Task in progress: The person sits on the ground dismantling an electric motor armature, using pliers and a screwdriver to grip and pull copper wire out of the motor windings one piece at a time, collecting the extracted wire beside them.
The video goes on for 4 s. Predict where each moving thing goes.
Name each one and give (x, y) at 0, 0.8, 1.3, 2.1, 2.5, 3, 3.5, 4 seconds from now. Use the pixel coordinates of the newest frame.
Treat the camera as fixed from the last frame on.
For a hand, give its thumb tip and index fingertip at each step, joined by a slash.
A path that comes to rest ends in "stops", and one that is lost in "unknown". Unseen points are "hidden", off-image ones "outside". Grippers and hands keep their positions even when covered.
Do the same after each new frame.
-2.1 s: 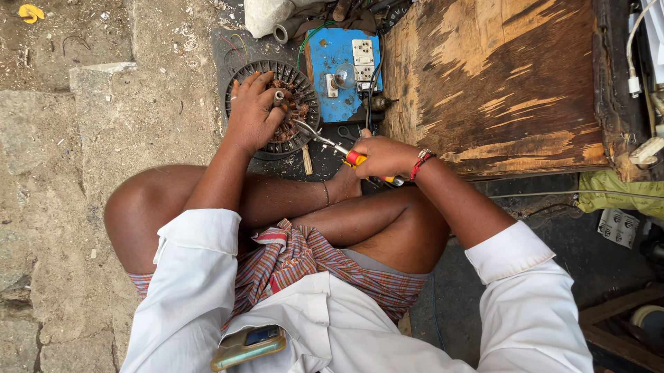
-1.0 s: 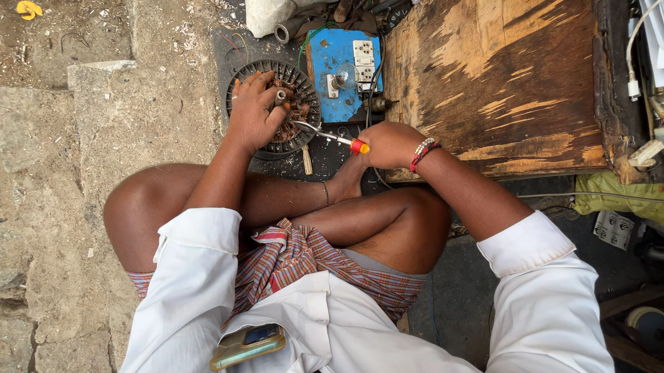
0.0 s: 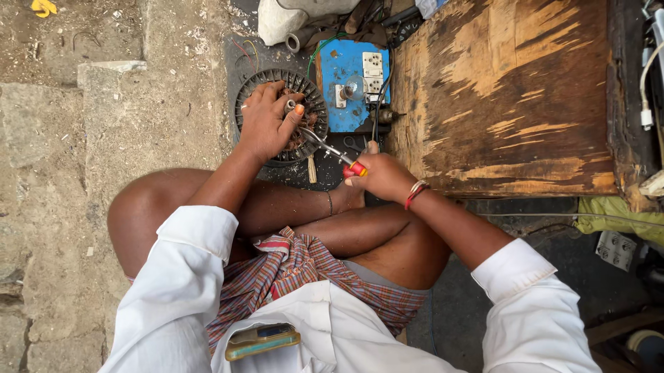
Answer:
pliers with red and yellow handles: (348, 162) (352, 154) (346, 160) (356, 147) (356, 146) (357, 148) (355, 142) (351, 148)
right hand: (347, 179)/(357, 173) (350, 177)/(352, 172) (352, 178)/(366, 168) (361, 164)/(368, 153) (365, 163)/(374, 154) (364, 165)/(382, 153) (361, 155)/(365, 150) (356, 163)/(371, 150)

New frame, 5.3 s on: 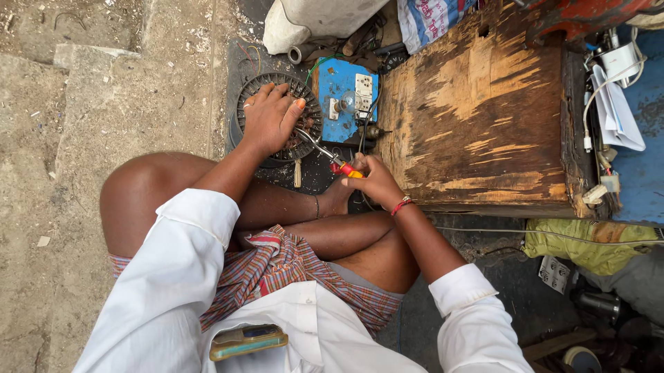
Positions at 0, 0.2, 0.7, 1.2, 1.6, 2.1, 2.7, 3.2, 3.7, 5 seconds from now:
pliers with red and yellow handles: (337, 162) (340, 161) (347, 158) (354, 148) (336, 125) (354, 147) (336, 126) (308, 116) (347, 156) (344, 160)
left hand: (305, 98)/(300, 96) (307, 97)/(302, 96) (312, 101)/(305, 100) (309, 156)/(306, 89) (308, 154)/(310, 94) (305, 152)/(303, 92) (307, 153)/(307, 97) (306, 152)/(302, 90) (300, 151)/(297, 94) (296, 156)/(296, 99)
right hand: (340, 181)/(353, 166) (342, 181)/(352, 173) (351, 177)/(366, 164) (362, 167)/(381, 162) (361, 132)/(372, 121) (359, 164)/(378, 152) (360, 124)/(366, 120) (320, 100)/(327, 91) (362, 176)/(380, 169) (355, 176)/(366, 179)

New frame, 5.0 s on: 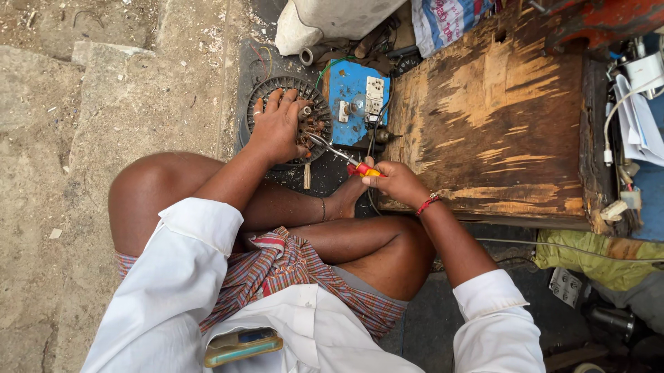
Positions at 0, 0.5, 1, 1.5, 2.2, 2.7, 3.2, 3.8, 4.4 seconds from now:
pliers with red and yellow handles: (353, 163) (352, 160) (350, 161) (354, 155) (361, 152) stops
right hand: (363, 179)/(374, 183) (360, 177)/(366, 175) (358, 180)/(371, 173) (361, 174)/(379, 169) (372, 172)/(376, 162) (375, 182)/(369, 169) (367, 178)/(381, 174) (370, 176)/(372, 161) (380, 182)/(360, 168)

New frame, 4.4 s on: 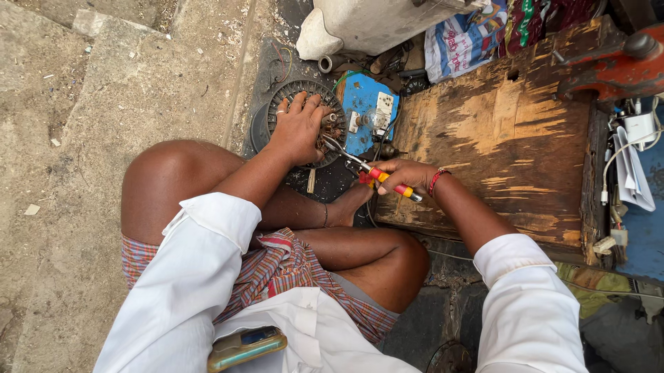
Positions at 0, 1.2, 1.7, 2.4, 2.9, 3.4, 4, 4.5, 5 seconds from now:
pliers with red and yellow handles: (365, 168) (373, 163) (377, 157) (374, 161) (375, 160) (377, 151) (362, 128) (372, 160) (368, 159)
left hand: (319, 159)/(328, 107) (323, 159)/(331, 108) (326, 156)/(332, 107) (323, 155)/(332, 107) (327, 156)/(332, 106) (329, 154)/(334, 105) (331, 152)/(336, 103) (327, 153)/(334, 105) (322, 154)/(326, 104)
right hand: (380, 194)/(361, 178) (391, 185)/(381, 176) (394, 178)/(386, 171) (387, 180)/(386, 171) (376, 183)/(398, 163) (390, 163)/(401, 153) (382, 134)/(385, 129) (366, 179)/(373, 173) (379, 164)/(389, 159)

